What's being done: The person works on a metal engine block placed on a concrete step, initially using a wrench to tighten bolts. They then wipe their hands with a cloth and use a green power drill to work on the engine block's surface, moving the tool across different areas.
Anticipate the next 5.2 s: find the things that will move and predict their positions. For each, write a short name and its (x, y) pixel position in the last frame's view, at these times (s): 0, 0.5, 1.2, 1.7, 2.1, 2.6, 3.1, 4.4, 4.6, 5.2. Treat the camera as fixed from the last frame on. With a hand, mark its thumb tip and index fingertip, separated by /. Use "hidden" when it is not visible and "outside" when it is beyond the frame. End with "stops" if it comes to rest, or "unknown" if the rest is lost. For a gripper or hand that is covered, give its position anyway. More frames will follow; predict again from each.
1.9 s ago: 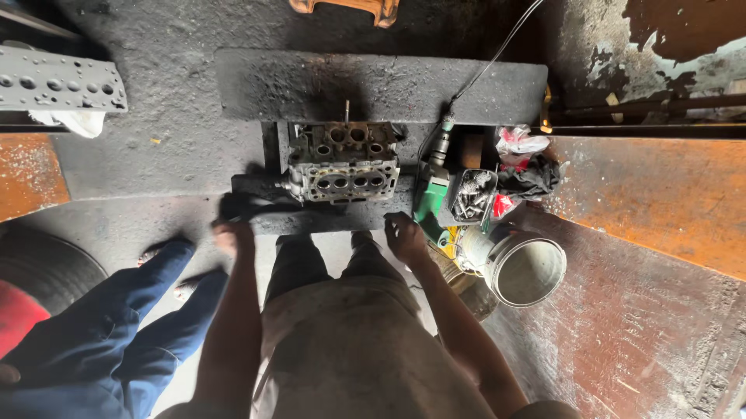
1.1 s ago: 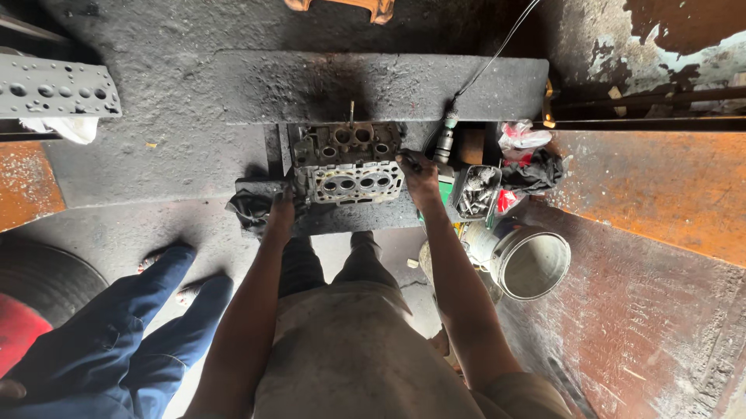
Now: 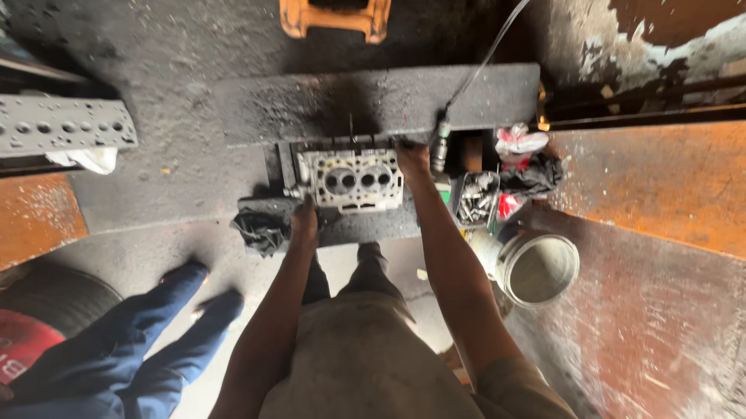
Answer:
metal engine cylinder head: (353, 177) (358, 160) stops
left hand: (310, 182)/(318, 194) (315, 200)/(315, 204) (388, 232)/(377, 224) (404, 190)/(455, 180) (379, 237)/(359, 216) (337, 315)/(325, 318) (329, 323)/(320, 323) (55, 252)/(77, 250) outside/(14, 167) outside
right hand: (389, 130)/(394, 125) (406, 161)/(406, 149) (431, 204)/(397, 195) (440, 251)/(436, 238) (496, 255)/(485, 242) (503, 261)/(493, 249) (493, 255)/(484, 242) (281, 280)/(278, 289) (210, 183)/(200, 184) outside

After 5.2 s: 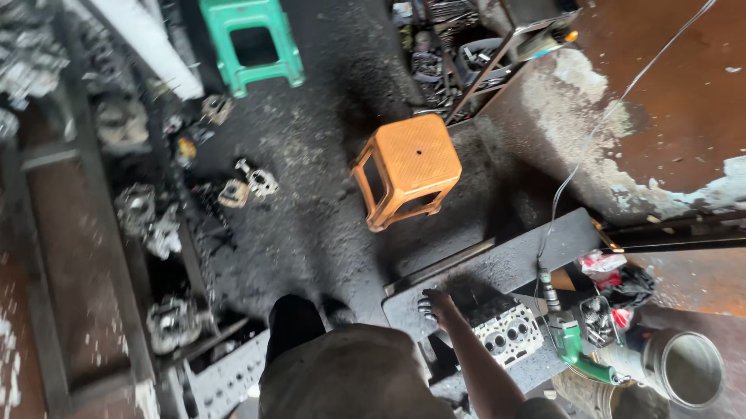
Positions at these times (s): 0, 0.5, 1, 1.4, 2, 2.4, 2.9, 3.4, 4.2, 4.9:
left hand: (272, 355)/(270, 358) (204, 124)/(198, 129) (343, 53)/(336, 48) outside outside outside outside outside outside outside
right hand: (421, 287)/(417, 289) (362, 274)/(359, 280) (396, 174)/(392, 182) (455, 76)/(449, 86) (450, 26)/(448, 36) outside/(464, 7) outside outside outside outside

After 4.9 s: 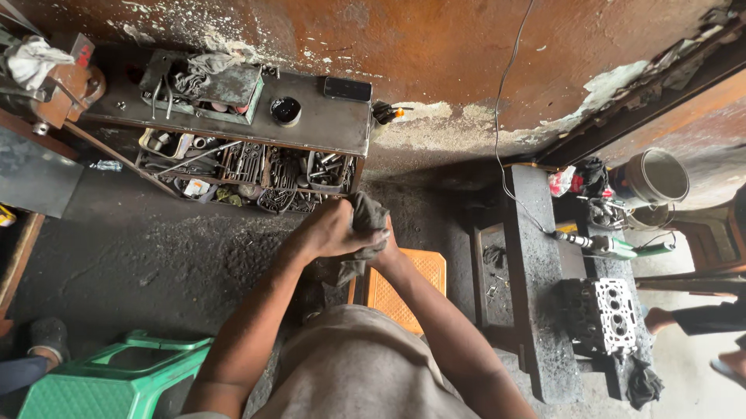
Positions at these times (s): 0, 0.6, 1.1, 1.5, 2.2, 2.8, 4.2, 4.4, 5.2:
grey wiping cloth: (361, 230) (329, 215) (335, 183) (317, 237) (369, 178) (324, 232) (341, 180) (363, 212) (364, 240)
left hand: (383, 241)/(360, 227) (253, 103)/(277, 101) (325, 122)/(334, 127) (308, 110)/(308, 110) (376, 193)/(372, 156) (355, 180)/(352, 150) (340, 167)/(355, 167) (362, 191)/(372, 195) (366, 270)/(341, 267)
right hand: (325, 251)/(327, 227) (295, 232)/(294, 191) (317, 175)/(318, 139) (299, 255)/(296, 220) (340, 162)/(338, 150) (316, 248)/(310, 215) (365, 210)/(344, 188) (376, 218)/(377, 212) (357, 238)/(343, 229)

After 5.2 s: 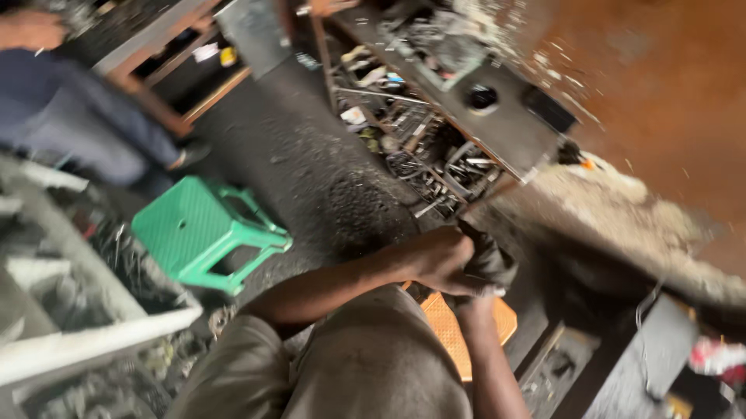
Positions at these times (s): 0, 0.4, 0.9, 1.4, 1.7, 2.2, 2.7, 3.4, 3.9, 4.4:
grey wiping cloth: (487, 262) (498, 273) (456, 308) (491, 191) (539, 141) (532, 137) hidden hidden hidden hidden
left hand: (487, 293)/(459, 271) (500, 309)/(484, 279) (479, 270)/(467, 273) (499, 172)/(499, 158) (536, 136)/(553, 124) (535, 131)/(536, 121) unknown
right hand: (483, 255)/(475, 238) (468, 272)/(461, 256) (472, 345)/(470, 325) (565, 369)/(575, 363) (483, 354)/(487, 357) (358, 413)/(348, 413) outside outside outside outside

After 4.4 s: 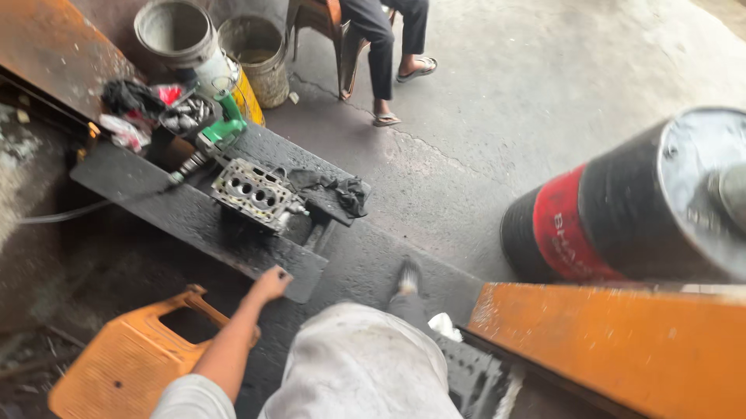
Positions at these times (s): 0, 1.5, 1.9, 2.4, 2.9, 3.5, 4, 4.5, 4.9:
green power drill: (218, 135) (218, 135) (218, 135) (221, 133) (223, 120) (282, 89) (291, 114) (296, 107) (305, 102)
wire brush drill attachment: (176, 177) (176, 177) (176, 177) (176, 177) (180, 155) (244, 149) (222, 159) (242, 150) (249, 158)
left hand: (298, 272)/(290, 270) (329, 182)/(327, 186) (363, 177)/(368, 186) (392, 100)/(400, 106) (346, 100)/(349, 104) (227, 71)/(228, 83) (230, 97)/(237, 103) (237, 102)/(239, 105) (237, 123)/(241, 122)
right hand: (434, 363)/(436, 361) (352, 70)/(345, 70) (257, 98)/(242, 104) (220, 87)/(212, 115) (222, 71)/(207, 96) (274, 49)/(263, 65) (285, 73)/(272, 83) (292, 62)/(276, 74) (297, 45)/(284, 63)

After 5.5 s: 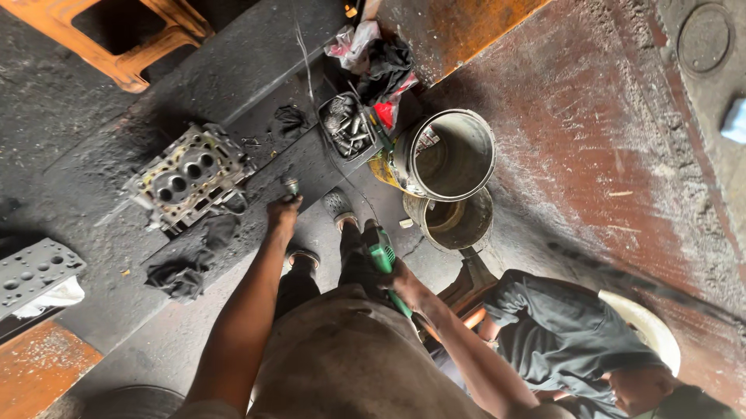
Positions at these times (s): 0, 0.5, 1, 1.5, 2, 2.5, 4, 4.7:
green power drill: (380, 254) (402, 255) (405, 250) (405, 258) (407, 258) (407, 260) (345, 274) (276, 299)
wire brush drill attachment: (291, 186) (320, 158) (351, 128) (351, 119) (351, 119) (351, 119) hidden hidden
slim metal drill bit: hidden hidden hidden hidden hidden hidden (256, 214) (187, 254)
left hand: (305, 190)/(301, 189) (330, 160)/(325, 161) (357, 133)/(349, 133) (348, 138)/(348, 125) (363, 135)/(348, 131) (368, 132)/(348, 135) (269, 212)/(276, 210) (202, 247)/(208, 240)
right hand: (376, 285)/(378, 258) (405, 283)/(402, 261) (408, 278)/(406, 261) (408, 283)/(407, 267) (407, 286)/(406, 268) (409, 289)/(408, 268) (374, 332)/(345, 275) (302, 368)/(269, 312)

